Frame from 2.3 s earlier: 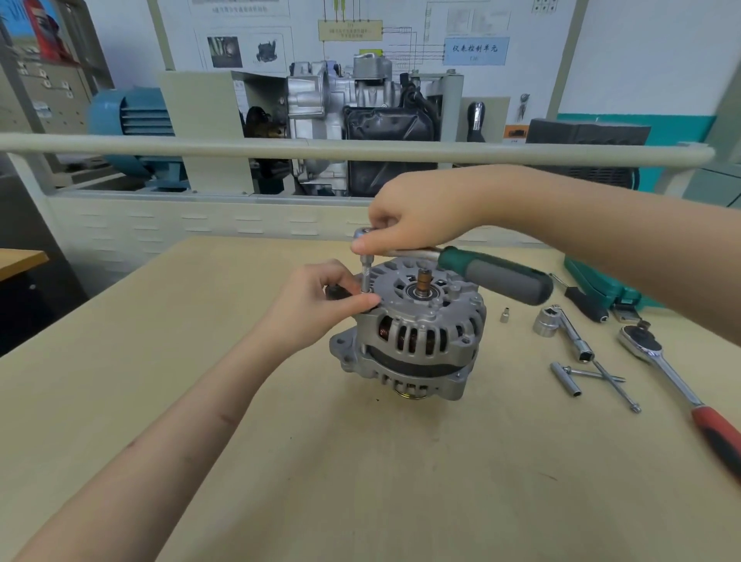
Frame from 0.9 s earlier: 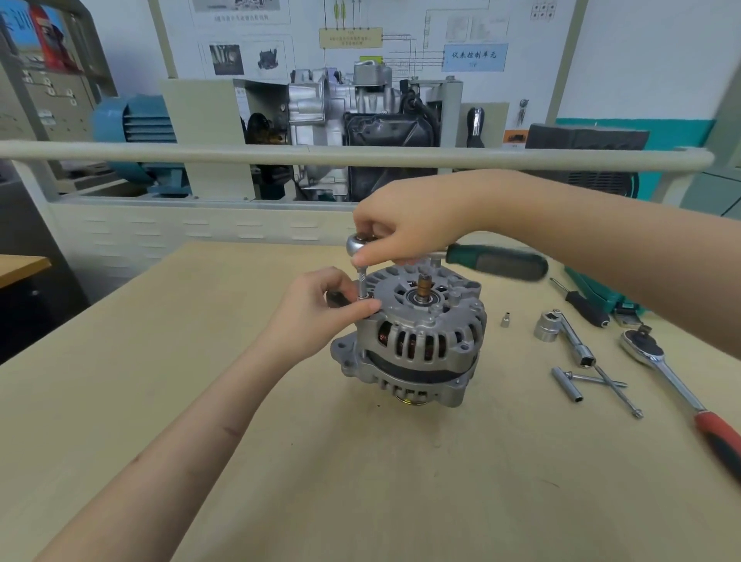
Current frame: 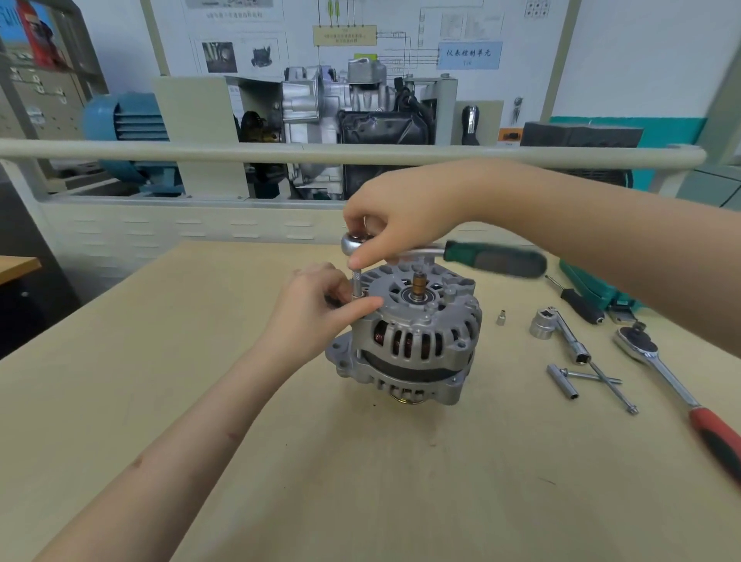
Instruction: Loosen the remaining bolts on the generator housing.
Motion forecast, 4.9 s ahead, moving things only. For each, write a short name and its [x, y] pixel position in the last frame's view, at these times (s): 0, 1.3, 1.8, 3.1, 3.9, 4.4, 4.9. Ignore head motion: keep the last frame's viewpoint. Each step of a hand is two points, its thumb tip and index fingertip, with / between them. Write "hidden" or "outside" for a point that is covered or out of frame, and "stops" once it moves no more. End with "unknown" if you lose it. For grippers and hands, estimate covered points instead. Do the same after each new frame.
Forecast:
green-handled ratchet wrench: [446, 251] [365, 242] [366, 239] [454, 239] [446, 250] [446, 238] [357, 233]
left hand: [379, 299]/[348, 309] [379, 306]/[365, 310] [373, 299]/[365, 301] [376, 295]/[355, 300] [376, 295]/[353, 304] [373, 296]/[361, 297] [369, 293]/[369, 296]
right hand: [338, 257]/[361, 241] [353, 254]/[337, 238] [352, 251]/[367, 248] [343, 247]/[357, 239] [336, 242]/[371, 244] [342, 242]/[364, 238] [340, 240]/[342, 239]

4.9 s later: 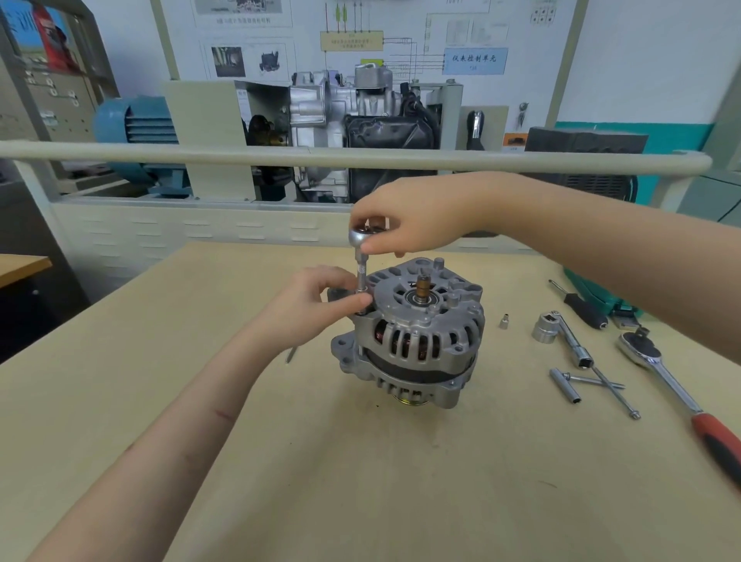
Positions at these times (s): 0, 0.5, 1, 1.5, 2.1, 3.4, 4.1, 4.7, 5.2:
green-handled ratchet wrench: [364, 236] [362, 238] [366, 233] [454, 248] [455, 240] [364, 237] [364, 240] [451, 255] [367, 237]
left hand: [374, 295]/[374, 298] [373, 298]/[365, 305] [377, 298]/[361, 307] [380, 294]/[361, 305] [378, 290]/[368, 303] [375, 293]/[379, 296] [379, 299]/[377, 297] [386, 295]/[362, 303] [380, 296]/[374, 295]
right hand: [347, 243]/[349, 242] [354, 240]/[346, 241] [354, 242]/[357, 238] [344, 238]/[336, 213] [347, 225]/[331, 203] [355, 245]/[356, 238] [348, 241]/[358, 236] [344, 240]/[385, 240] [351, 237]/[363, 237]

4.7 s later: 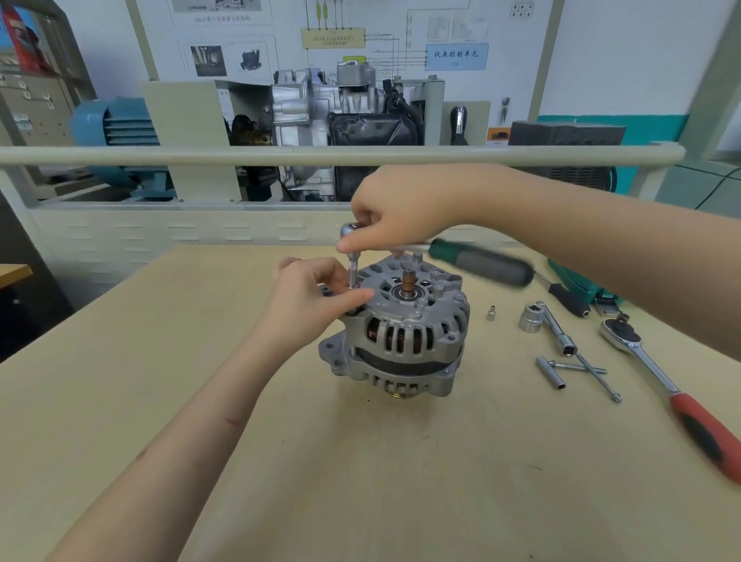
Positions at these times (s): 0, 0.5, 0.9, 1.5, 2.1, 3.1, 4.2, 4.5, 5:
green-handled ratchet wrench: [434, 249] [351, 233] [441, 235] [348, 232] [350, 235] [437, 226] [350, 233] [446, 234] [442, 229]
left hand: [372, 290]/[348, 299] [366, 291]/[360, 291] [367, 286]/[359, 286] [365, 291]/[362, 289] [367, 289]/[363, 288] [365, 291]/[356, 289] [367, 299]/[371, 291] [369, 308]/[371, 295] [365, 295]/[371, 297]
right hand: [328, 237]/[369, 236] [335, 233]/[347, 234] [331, 233]/[357, 237] [333, 236]/[351, 234] [328, 238]/[343, 235] [326, 237]/[337, 231] [335, 242]/[349, 240] [335, 247]/[362, 240] [331, 247]/[360, 245]

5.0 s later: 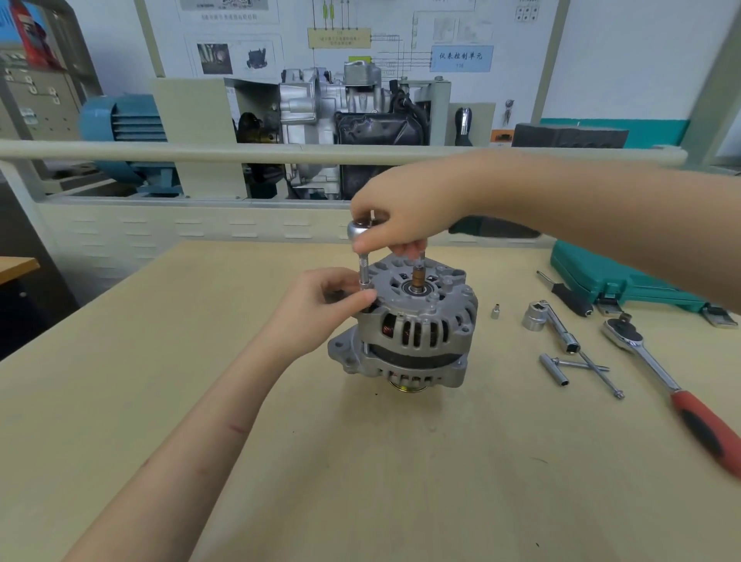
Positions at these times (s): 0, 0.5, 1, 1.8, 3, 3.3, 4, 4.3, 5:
green-handled ratchet wrench: [454, 226] [356, 231] [360, 228] [451, 245] [483, 232] [476, 239] [372, 230] [362, 228] [362, 229]
left hand: [376, 289]/[383, 291] [371, 284]/[369, 284] [376, 285]/[380, 286] [387, 285]/[370, 288] [395, 297]/[400, 289] [387, 311]/[381, 308] [394, 320]/[376, 297] [365, 292]/[379, 288] [373, 286]/[372, 291]
right hand: [345, 242]/[373, 241] [347, 239]/[345, 233] [345, 240]/[368, 234] [348, 231]/[396, 234] [366, 243]/[367, 245] [363, 237]/[365, 241] [360, 234]/[346, 235] [359, 236]/[336, 236] [347, 243]/[356, 237]

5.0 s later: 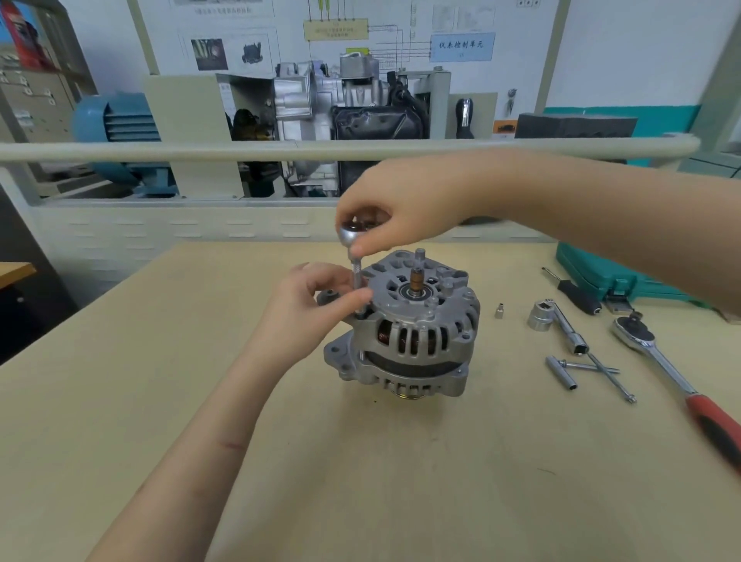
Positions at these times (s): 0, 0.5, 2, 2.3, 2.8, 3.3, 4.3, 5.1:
green-handled ratchet wrench: [354, 232] [354, 231] [346, 231] [348, 229] [351, 233] [439, 266] [348, 197] [372, 201]
long housing bolt: hidden hidden hidden hidden hidden hidden [352, 294] [330, 240]
left hand: [368, 291]/[366, 297] [373, 295]/[373, 294] [364, 287]/[368, 287] [367, 287]/[369, 288] [373, 289]/[356, 293] [377, 287]/[354, 293] [362, 275]/[352, 274] [313, 205]/[322, 207]
right hand: [339, 247]/[349, 239] [336, 244]/[328, 228] [337, 229]/[352, 231] [342, 230]/[345, 226] [331, 243]/[369, 234] [335, 241]/[374, 243] [336, 197]/[331, 189] [362, 203]/[357, 201]

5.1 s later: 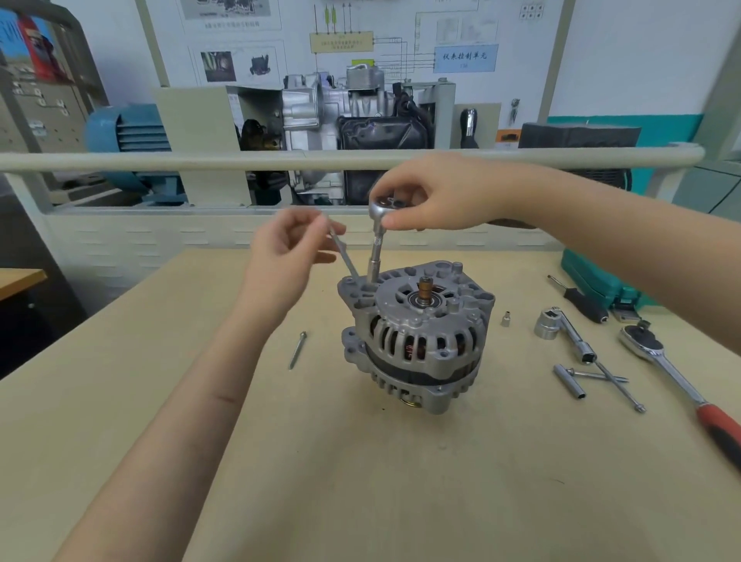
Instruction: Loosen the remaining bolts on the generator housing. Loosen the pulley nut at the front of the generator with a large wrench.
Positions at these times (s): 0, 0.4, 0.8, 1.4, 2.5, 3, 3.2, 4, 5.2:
silver generator (alternator): [418, 336] [418, 336] [418, 336] [418, 336] [426, 341] [411, 358] [416, 358] [415, 307] [427, 320]
green-handled ratchet wrench: [384, 212] [478, 250] [582, 280] [546, 399] [605, 413] stops
long housing bolt: [342, 249] [305, 355] [312, 370] [312, 371] [304, 393] stops
left hand: [325, 215]/[333, 217] [316, 348]/[310, 353] [321, 362]/[312, 359] [321, 361]/[312, 359] [377, 290]/[394, 303] [354, 306]/[380, 319] [393, 376]/[388, 321] [387, 268]/[392, 290] [404, 325]/[385, 309]
right hand: [373, 213]/[367, 211] [384, 231]/[369, 218] [522, 254]/[511, 229] [532, 401]/[520, 379] [445, 369]/[463, 280] [440, 395]/[451, 289] [442, 420]/[462, 290] [432, 286]/[428, 265] [590, 350]/[600, 337]

